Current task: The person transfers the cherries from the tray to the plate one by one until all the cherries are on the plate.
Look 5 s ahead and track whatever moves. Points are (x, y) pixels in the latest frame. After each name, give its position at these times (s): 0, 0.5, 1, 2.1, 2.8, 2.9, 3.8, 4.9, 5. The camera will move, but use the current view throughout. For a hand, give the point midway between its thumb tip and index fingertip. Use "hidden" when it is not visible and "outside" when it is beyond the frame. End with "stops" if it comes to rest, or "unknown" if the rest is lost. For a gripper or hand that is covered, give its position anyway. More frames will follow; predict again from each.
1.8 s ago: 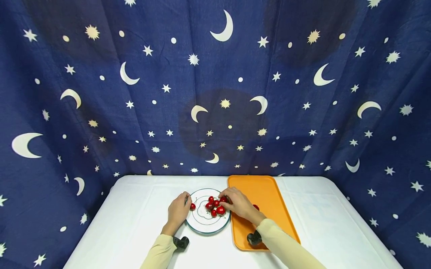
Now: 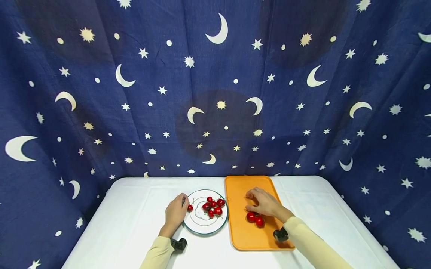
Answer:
red cherry: hidden (256, 203) (252, 200) (233, 194) (225, 197) (224, 198) (219, 202) stops
right hand: (253, 204) (254, 207) (253, 205) (238, 196) (230, 199) (230, 200) (233, 195) (252, 216) (252, 217)

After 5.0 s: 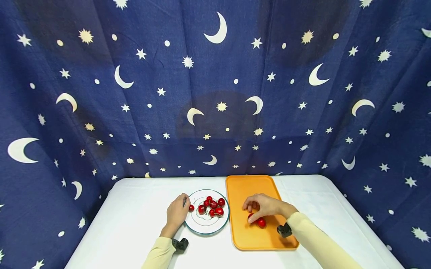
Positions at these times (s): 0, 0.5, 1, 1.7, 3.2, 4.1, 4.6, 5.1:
red cherry: (251, 217) (252, 214) (248, 205) (239, 197) (223, 203) stops
right hand: (254, 217) (255, 218) (252, 208) (244, 199) (228, 205) (247, 206) (260, 216) (262, 222)

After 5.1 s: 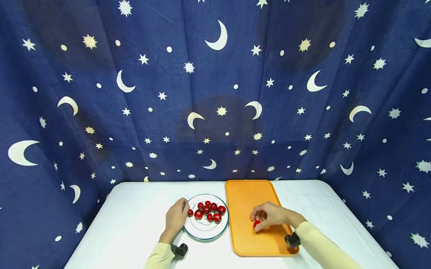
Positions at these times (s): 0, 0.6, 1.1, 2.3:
red cherry: (257, 225) (247, 213) (236, 202) (219, 202)
right hand: (262, 227) (252, 214) (243, 203) (227, 203)

